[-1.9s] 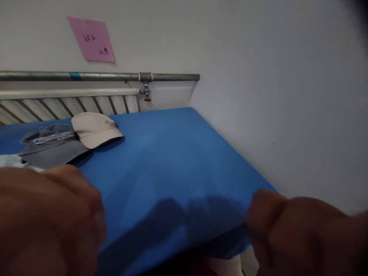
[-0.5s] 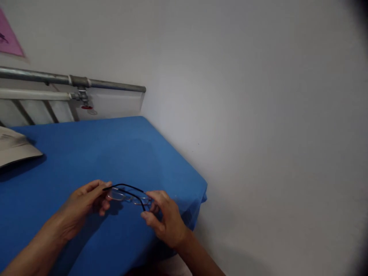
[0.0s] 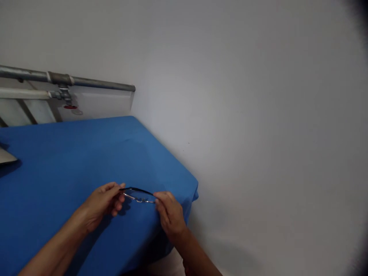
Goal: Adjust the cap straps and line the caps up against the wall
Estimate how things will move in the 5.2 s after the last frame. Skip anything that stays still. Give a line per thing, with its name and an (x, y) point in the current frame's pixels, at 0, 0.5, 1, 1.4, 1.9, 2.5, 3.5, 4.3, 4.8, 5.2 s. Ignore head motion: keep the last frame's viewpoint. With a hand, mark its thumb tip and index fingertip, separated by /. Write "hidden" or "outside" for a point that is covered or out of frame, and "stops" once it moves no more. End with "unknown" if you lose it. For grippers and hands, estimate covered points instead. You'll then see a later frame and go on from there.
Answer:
metal-framed eyeglasses: (139, 195) (184, 172) (173, 167) stops
beige baseball cap: (6, 156) (6, 156) (6, 156) (6, 156) (6, 156) outside (22, 181) (27, 189) (40, 189) (34, 189)
left hand: (127, 182)/(122, 193) (117, 187)/(119, 188) (92, 193)/(90, 190) (35, 186)/(35, 184) outside outside outside outside/(7, 176) outside outside
right hand: (158, 201)/(151, 194) (194, 173)/(189, 176) (193, 175)/(191, 173) (110, 186)/(106, 186) (49, 175)/(50, 182) (49, 177)/(49, 184) (75, 155)/(74, 151) (78, 159)/(77, 154) (79, 159)/(80, 155) (88, 141)/(80, 153)

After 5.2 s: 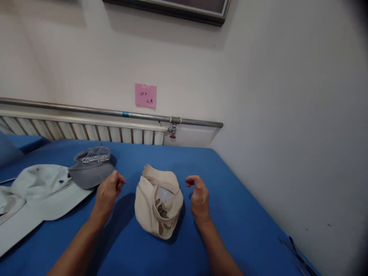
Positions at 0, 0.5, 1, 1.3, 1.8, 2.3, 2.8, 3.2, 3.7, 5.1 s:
beige baseball cap: (159, 202) (159, 202) (159, 202) (159, 202) (159, 202) (156, 204) (153, 198) stops
left hand: (116, 171)/(123, 183) (98, 165)/(113, 186) (109, 163)/(117, 188) (110, 163)/(117, 187) (115, 166)/(120, 188) (146, 198)/(153, 190) (137, 196)/(133, 202) (145, 211)/(142, 212) (145, 204)/(148, 205) (149, 208)/(153, 207)
right hand: (197, 177)/(185, 183) (212, 173)/(192, 186) (205, 169)/(190, 188) (205, 169)/(190, 188) (202, 169)/(190, 187) (177, 191)/(171, 190) (172, 211)/(163, 215) (180, 194)/(177, 194) (177, 194)/(174, 195) (155, 208)/(154, 213)

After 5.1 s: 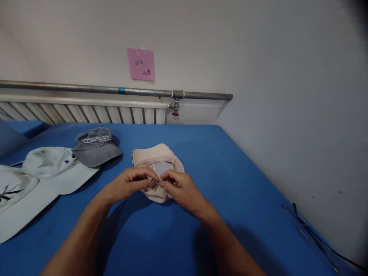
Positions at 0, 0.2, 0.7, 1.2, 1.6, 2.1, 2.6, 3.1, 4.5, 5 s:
beige baseball cap: (158, 172) (158, 173) (161, 173) (161, 172) (163, 173) (164, 174) stops
left hand: (154, 182)/(159, 181) (155, 178)/(152, 177) (157, 182)/(155, 173) (154, 174)/(154, 168) (150, 173)/(151, 167) (152, 177)/(153, 170) (153, 178)/(154, 169) (152, 177)/(154, 171) (155, 176)/(156, 173) (157, 179)/(158, 177)
right hand: (160, 182)/(160, 186) (160, 182)/(162, 184) (159, 177)/(162, 178) (163, 172)/(164, 173) (162, 176)/(162, 177) (162, 181)/(165, 180) (161, 183)/(163, 182) (158, 180)/(161, 182) (160, 175)/(161, 179) (161, 180)/(165, 175)

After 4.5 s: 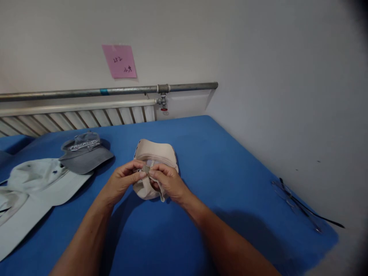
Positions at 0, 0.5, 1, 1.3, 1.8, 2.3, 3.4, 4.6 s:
beige baseball cap: (155, 169) (156, 169) (155, 170) (154, 171) (154, 171) (155, 169) (148, 170) (148, 171)
left hand: (146, 173)/(146, 170) (147, 175)/(149, 173) (147, 177)/(149, 170) (149, 178)/(151, 170) (141, 171)/(140, 176) (138, 176)/(136, 181) (145, 181)/(143, 190) (149, 187)/(143, 193)
right hand: (149, 171)/(152, 175) (150, 176)/(155, 170) (152, 176)/(156, 169) (153, 176)/(156, 170) (152, 175)/(155, 171) (145, 181)/(144, 176) (148, 184)/(144, 184) (149, 185)/(148, 185)

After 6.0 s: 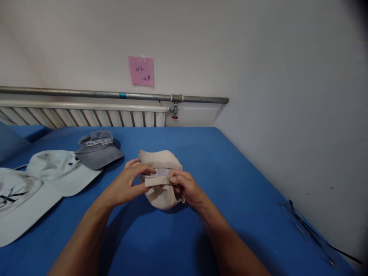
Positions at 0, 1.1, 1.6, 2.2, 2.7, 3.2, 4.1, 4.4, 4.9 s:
beige baseball cap: (162, 178) (155, 180) (156, 188) (155, 187) stops
left hand: (155, 183)/(157, 177) (158, 195)/(164, 192) (154, 193)/(158, 176) (156, 185)/(156, 173) (158, 179)/(155, 173) (160, 180)/(156, 174) (161, 177)/(156, 173) (160, 178)/(154, 172) (161, 179)/(158, 175)
right hand: (171, 179)/(171, 184) (156, 192)/(153, 190) (166, 178)/(168, 175) (166, 181)/(166, 180) (167, 181)/(165, 185) (169, 183)/(166, 190) (164, 181)/(160, 188) (167, 185)/(163, 183) (164, 181)/(159, 179)

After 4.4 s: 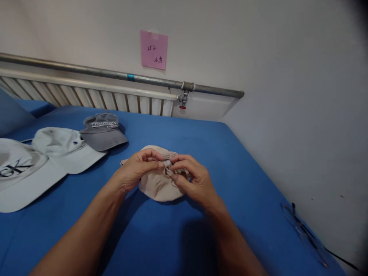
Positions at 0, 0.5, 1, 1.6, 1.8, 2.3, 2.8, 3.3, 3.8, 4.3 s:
left hand: (167, 165)/(161, 160) (167, 167)/(164, 163) (166, 170)/(164, 165) (162, 173)/(163, 169) (160, 179)/(164, 173) (162, 181)/(166, 171) (164, 175)/(166, 169) (162, 181)/(164, 168) (160, 175)/(162, 165) (161, 174)/(160, 165)
right hand: (173, 174)/(170, 171) (170, 170)/(166, 166) (169, 175)/(166, 162) (171, 174)/(170, 171) (172, 173)/(169, 173) (171, 177)/(168, 175) (168, 178)/(167, 177) (169, 175)/(169, 173) (173, 174)/(166, 168) (172, 174)/(168, 165)

